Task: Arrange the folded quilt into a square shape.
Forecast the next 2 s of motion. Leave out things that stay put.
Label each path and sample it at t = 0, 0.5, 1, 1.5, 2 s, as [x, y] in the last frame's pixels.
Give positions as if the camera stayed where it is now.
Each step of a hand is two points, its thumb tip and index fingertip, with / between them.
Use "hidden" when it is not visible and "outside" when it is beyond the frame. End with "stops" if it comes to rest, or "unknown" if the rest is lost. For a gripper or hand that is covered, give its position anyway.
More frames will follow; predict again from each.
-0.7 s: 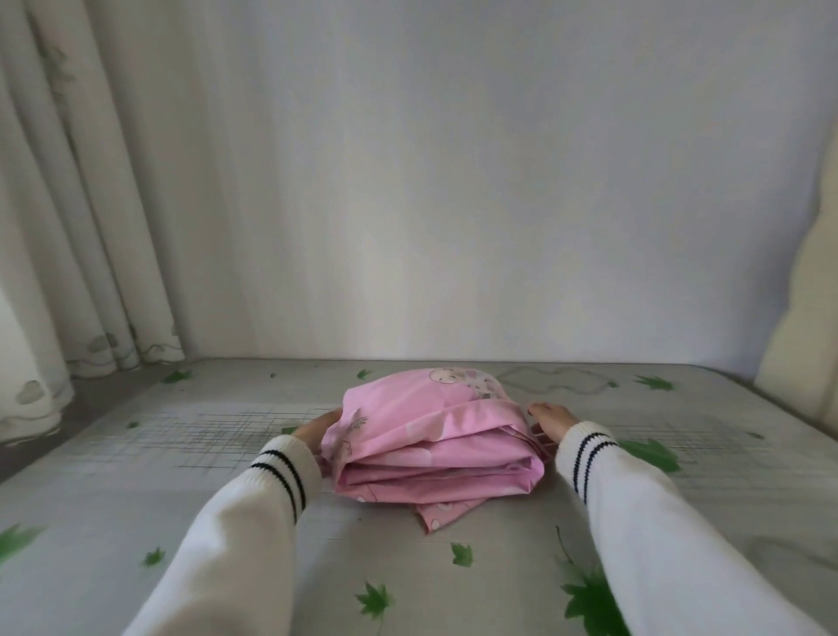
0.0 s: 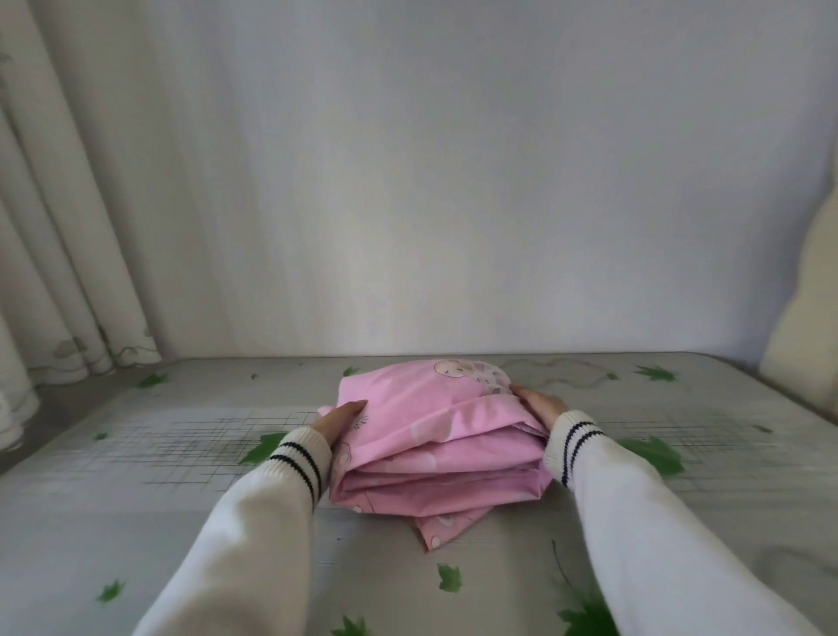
folded pink quilt: [441, 439] [510, 401] [592, 371] [612, 381] [607, 382]
left hand: [367, 401]/[361, 417] [442, 366]/[449, 380] [528, 339]/[532, 351] [571, 354]/[553, 365] [556, 368]/[548, 374]
right hand: [506, 386]/[515, 406] [588, 360]/[579, 374] [663, 345]/[658, 347] [683, 371]/[672, 368] [683, 369]/[680, 370]

